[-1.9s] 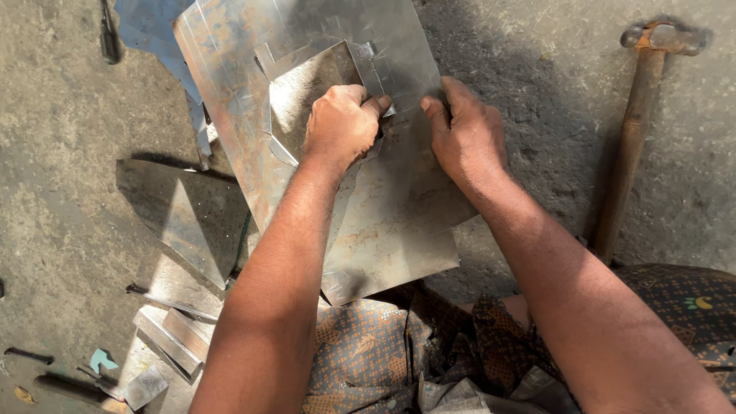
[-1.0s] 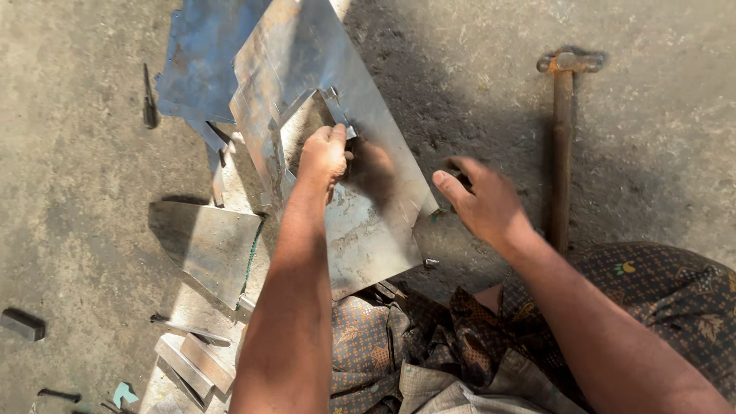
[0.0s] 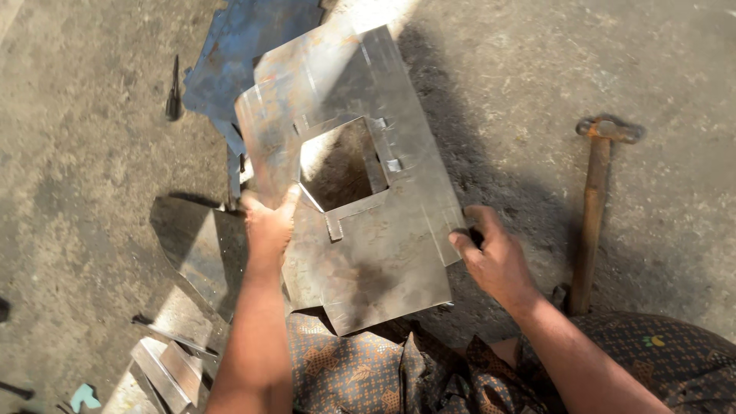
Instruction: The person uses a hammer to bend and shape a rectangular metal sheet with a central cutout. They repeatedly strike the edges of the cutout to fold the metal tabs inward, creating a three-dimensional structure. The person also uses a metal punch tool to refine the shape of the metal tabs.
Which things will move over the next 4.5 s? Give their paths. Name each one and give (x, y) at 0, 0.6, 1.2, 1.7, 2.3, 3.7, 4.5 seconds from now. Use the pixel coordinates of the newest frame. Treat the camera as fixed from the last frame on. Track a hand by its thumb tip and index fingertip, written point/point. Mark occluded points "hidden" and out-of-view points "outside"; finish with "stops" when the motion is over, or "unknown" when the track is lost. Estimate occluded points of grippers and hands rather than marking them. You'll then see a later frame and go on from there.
metal sheet with central cutout: (348, 178) (324, 168) (337, 173) (143, 242) (314, 178) (332, 181) (334, 180)
ball-peen hammer with wooden handle: (595, 207) (595, 207) (595, 207) (600, 203) (577, 166) (401, 184) (406, 200)
left hand: (296, 189)/(253, 190) (242, 154)/(246, 161) (246, 152)/(252, 163) outside (252, 105)/(258, 92) (284, 94)/(282, 93) (290, 90)/(281, 92)
right hand: (452, 233)/(463, 212) (392, 151)/(412, 158) (421, 149)/(422, 167) (578, 222)/(629, 199) (563, 197)/(575, 187) (427, 212)/(417, 165) (429, 230)/(428, 185)

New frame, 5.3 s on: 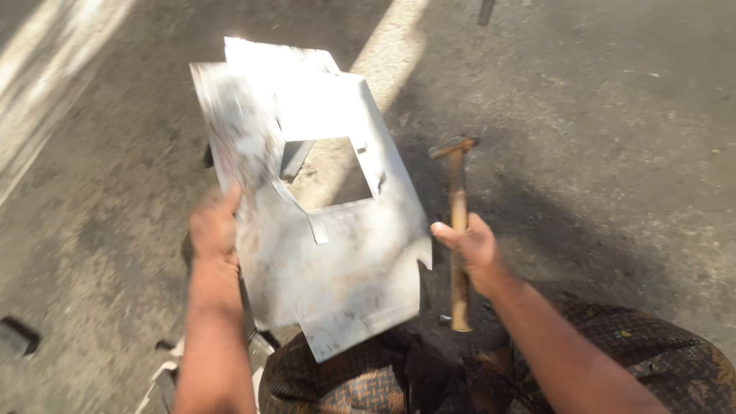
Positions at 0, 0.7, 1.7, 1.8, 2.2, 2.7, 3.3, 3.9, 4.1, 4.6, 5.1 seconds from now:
metal sheet with central cutout: (322, 195) (357, 183) (363, 180) (364, 182) (363, 188) (361, 188) (348, 200) (355, 200) (357, 199) (301, 173) (240, 153)
ball-peen hammer with wooden handle: (459, 219) (455, 186) (460, 182) (460, 184) (458, 189) (453, 187) (422, 206) (408, 217) (412, 217) (530, 236) (450, 224)
steel anvil block with holes: (393, 196) (393, 196) (393, 196) (393, 196) (393, 196) (393, 196) (393, 196) (393, 196) (393, 196) (397, 210) (402, 226)
left hand: (238, 185)/(241, 191) (402, 163)/(390, 179) (394, 174)/(390, 178) (394, 176)/(389, 179) (392, 182)/(390, 193) (394, 185)/(384, 186) (290, 227)/(271, 230) (294, 208)/(306, 219) (295, 207)/(306, 216) (253, 203)/(274, 206) (199, 220)/(217, 211)
right hand: (434, 228)/(446, 227) (434, 218)/(451, 212) (434, 219)/(450, 210) (435, 220)/(451, 212) (432, 221)/(448, 212) (432, 220)/(449, 211) (424, 222)/(442, 218) (429, 226)/(448, 217) (433, 226)/(451, 215) (537, 239)/(567, 234) (358, 207)/(382, 159)

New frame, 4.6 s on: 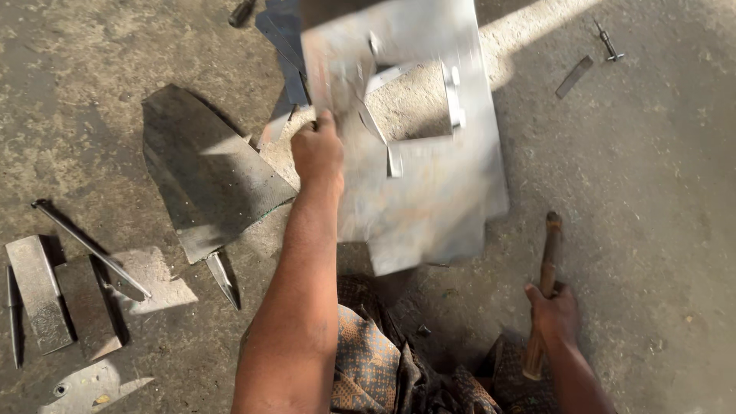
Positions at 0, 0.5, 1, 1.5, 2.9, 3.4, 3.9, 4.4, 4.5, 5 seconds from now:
metal sheet with central cutout: (405, 121) (370, 51) (382, 56) (393, 61) (432, 12) (440, 35) (468, 47) (517, 31) (532, 31) (547, 98)
ball-peen hammer with wooden handle: (545, 285) (496, 270) stops
steel anvil block with holes: (442, 197) (441, 224) (446, 227) (479, 228) (440, 240) stops
left hand: (323, 112)/(337, 130) (260, 88)/(271, 88) (278, 82)/(293, 79) (289, 80)/(304, 75) (335, 89)/(353, 91) (344, 86)/(361, 98) (368, 85)/(384, 100) (384, 103)/(405, 119) (384, 106)/(398, 121) (459, 194)/(472, 172)
right hand: (528, 286)/(542, 290) (428, 188)/(470, 158) (433, 184)/(448, 153) (478, 205)/(524, 185) (450, 252)/(485, 216) (429, 293)/(453, 263) (427, 296)/(449, 267) (511, 237)/(486, 233) (521, 243)/(503, 230) (543, 227)/(523, 216)

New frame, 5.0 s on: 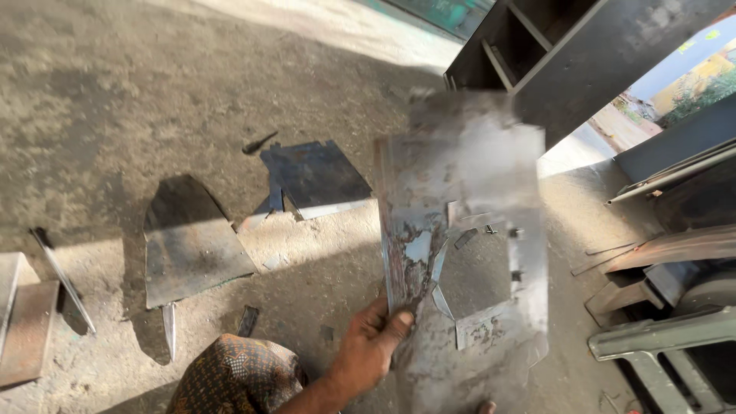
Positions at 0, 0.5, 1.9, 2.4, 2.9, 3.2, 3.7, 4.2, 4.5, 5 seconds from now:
metal sheet with central cutout: (466, 265) (433, 291) outside (438, 281) (403, 263) (402, 264) (409, 268) (405, 270) (403, 268) (399, 265)
ball-peen hammer with wooden handle: outside outside outside outside outside outside (427, 401) (418, 401) outside outside
left hand: (405, 318)/(414, 304) (420, 361)/(421, 348) (329, 362)/(319, 365) (391, 332)/(388, 328) (384, 338)/(356, 343) (376, 334)/(354, 341) (389, 336)/(370, 340) (386, 337)/(366, 342) (384, 339)/(365, 352) (393, 344)/(368, 359)
right hand: (467, 364)/(453, 353) (484, 396)/(467, 379) outside outside outside (501, 408)/(499, 405) (447, 410)/(454, 381) outside/(448, 385) outside/(449, 392) outside/(452, 397)

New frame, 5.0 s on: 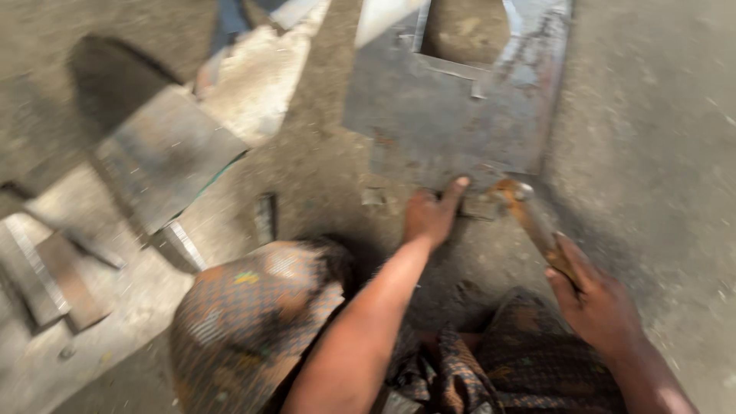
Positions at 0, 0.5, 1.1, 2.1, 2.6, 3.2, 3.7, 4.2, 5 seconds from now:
metal sheet with central cutout: (460, 58) (482, 85) stops
ball-peen hammer with wooden handle: (543, 239) hidden hidden (574, 243) (571, 225) (554, 233) (697, 288) (700, 301) (635, 305)
short steel punch chisel: hidden (95, 367) (95, 367) (169, 232) (203, 167) (539, 163) (534, 166) (544, 170) (525, 155)
left hand: (462, 181)/(438, 200) (473, 201)/(484, 165) (216, 252)/(189, 230) (212, 228)/(182, 237) (243, 173)/(231, 153) (511, 180)/(508, 163) (510, 183)/(507, 166) (515, 188)/(517, 163) (506, 174)/(497, 159)

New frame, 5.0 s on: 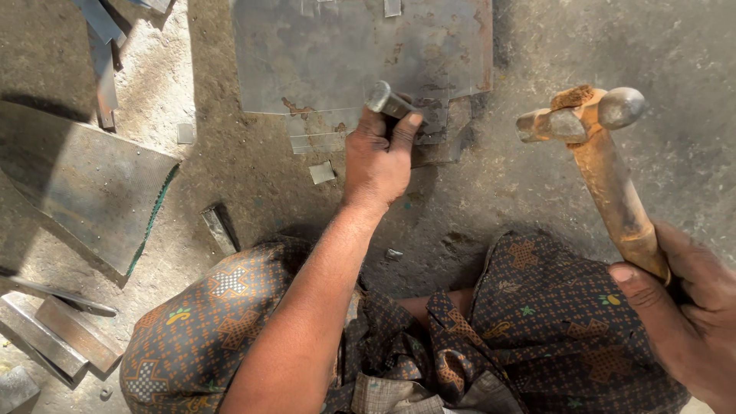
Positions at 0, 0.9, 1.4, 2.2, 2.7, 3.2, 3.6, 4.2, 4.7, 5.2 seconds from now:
metal sheet with central cutout: (362, 40) (362, 40) (362, 40) (376, 20) (373, 28) stops
ball-peen hammer with wooden handle: (627, 219) (633, 190) (625, 196) (553, 68) (595, 95) (615, 180) (546, 176) (520, 88) (645, 187) (674, 222)
short steel punch chisel: (393, 105) (396, 96) (394, 80) (377, 80) (395, 91) (404, 97) (436, 114) (418, 82) (419, 80) (440, 89)
left hand: (417, 119)/(406, 103) (424, 110)/(412, 104) (418, 91)/(409, 79) (403, 92)/(397, 86) (419, 110)/(414, 105) (425, 114)/(420, 103) (437, 128)/(428, 106) (435, 97)/(428, 95) (441, 97)/(428, 81) (457, 106)/(441, 83)
right hand: (624, 276)/(634, 228) (605, 234)/(615, 184) (613, 248)/(622, 209) (502, 98)/(526, 85) (551, 131)/(566, 130) (595, 229)/(607, 222) (548, 221)/(569, 198) (487, 119)/(508, 111) (611, 231)/(620, 214) (589, 245)/(619, 221)

